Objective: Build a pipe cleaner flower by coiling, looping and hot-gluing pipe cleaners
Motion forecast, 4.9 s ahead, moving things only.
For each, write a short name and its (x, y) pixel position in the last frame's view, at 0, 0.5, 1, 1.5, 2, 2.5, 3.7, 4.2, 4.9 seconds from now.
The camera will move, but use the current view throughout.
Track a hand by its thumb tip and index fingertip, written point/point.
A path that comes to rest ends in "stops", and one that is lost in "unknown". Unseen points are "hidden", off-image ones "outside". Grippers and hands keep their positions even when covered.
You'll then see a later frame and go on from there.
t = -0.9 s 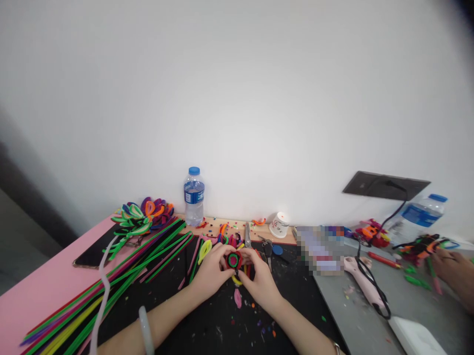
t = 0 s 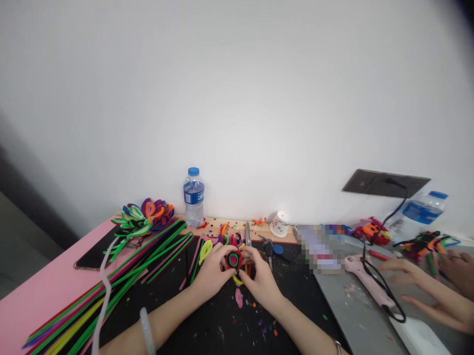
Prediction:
left hand: (231, 270)/(238, 254) (230, 270)/(238, 255) (230, 269)/(240, 254) (230, 269)/(239, 255) (230, 268)/(240, 252) (230, 269)/(239, 255) (230, 269)/(239, 255) (234, 267)/(239, 253) (239, 275)/(240, 252)
right hand: (243, 272)/(240, 251) (243, 271)/(240, 250) (243, 271)/(241, 249) (243, 271)/(240, 250) (243, 271)/(241, 249) (243, 271)/(241, 248) (243, 270)/(241, 248) (245, 269)/(241, 249) (246, 261)/(243, 248)

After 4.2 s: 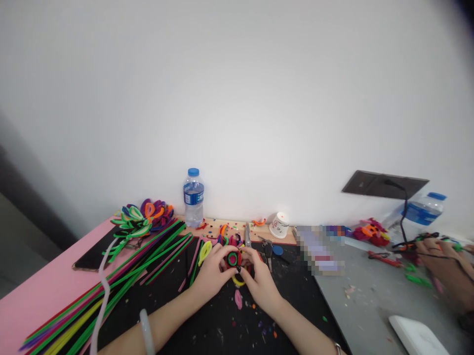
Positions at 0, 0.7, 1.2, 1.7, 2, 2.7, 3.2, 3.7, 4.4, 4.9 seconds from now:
red, green and black coiled pipe cleaner flower: (233, 259) (236, 261) (239, 265) stops
left hand: (233, 268)/(238, 254) (239, 276)/(240, 253) (239, 276)/(243, 254) (240, 280)/(246, 261) (242, 277)/(242, 258) (241, 279)/(241, 256) stops
right hand: (244, 270)/(240, 250) (246, 262)/(243, 249) (246, 261)/(244, 249) (245, 264)/(242, 251) (250, 261)/(243, 252) (242, 269)/(241, 253) (244, 266)/(244, 249) (244, 267)/(244, 249) (244, 266)/(244, 249) (251, 260)/(245, 249)

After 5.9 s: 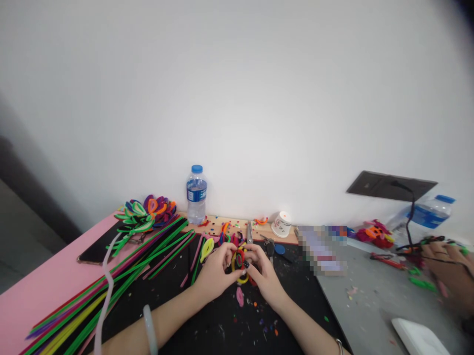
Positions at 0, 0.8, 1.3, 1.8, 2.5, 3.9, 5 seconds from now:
left hand: (241, 270)/(237, 254) (235, 262)/(235, 249) stops
right hand: (246, 264)/(245, 248) (246, 260)/(245, 247) (246, 262)/(245, 248) (247, 260)/(246, 248) (246, 263)/(245, 248) (245, 263)/(243, 249) (268, 253)/(267, 239)

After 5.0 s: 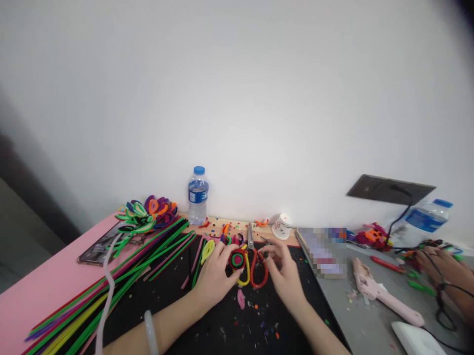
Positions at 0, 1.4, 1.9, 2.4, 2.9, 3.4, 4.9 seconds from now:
pale pink hot glue gun: (376, 290) (367, 283) (366, 258) (327, 263) (276, 270) stops
left hand: (237, 266)/(239, 250) (238, 268)/(239, 255) (235, 265)/(238, 250) (236, 263)/(235, 248) (240, 271)/(239, 253) (241, 268)/(242, 253) (243, 273)/(246, 258)
right hand: (269, 255)/(268, 241) (377, 290)/(375, 283) (366, 270)/(370, 258) unknown

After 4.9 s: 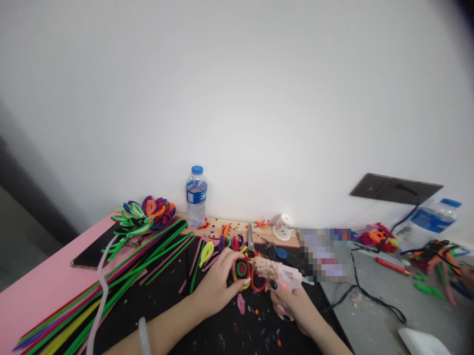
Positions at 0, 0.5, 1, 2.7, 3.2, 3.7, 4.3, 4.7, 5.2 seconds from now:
red, green and black coiled pipe cleaner flower: (241, 268) (241, 268) (241, 267) (235, 261) (236, 262) (236, 262) (238, 264) stops
pale pink hot glue gun: (279, 274) (279, 274) (279, 274) (342, 252) (368, 269) (370, 273) (374, 280) stops
left hand: (243, 277)/(246, 261) (243, 276)/(245, 261) (243, 274)/(243, 259) (236, 267)/(239, 254) (237, 268)/(240, 256) (238, 270)/(241, 254) (239, 271)/(243, 258) stops
right hand: (273, 280)/(273, 290) (273, 280)/(272, 288) (273, 281)/(274, 291) (336, 259)/(344, 256) (363, 272)/(374, 276) unknown

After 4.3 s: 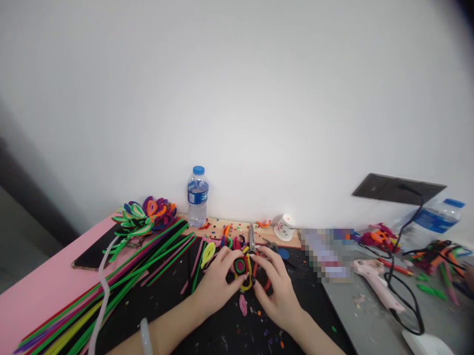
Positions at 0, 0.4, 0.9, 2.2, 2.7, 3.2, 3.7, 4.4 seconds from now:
right hand: (260, 280)/(253, 258) (259, 287)/(253, 262) (257, 288)/(251, 263) (256, 290)/(250, 265) stops

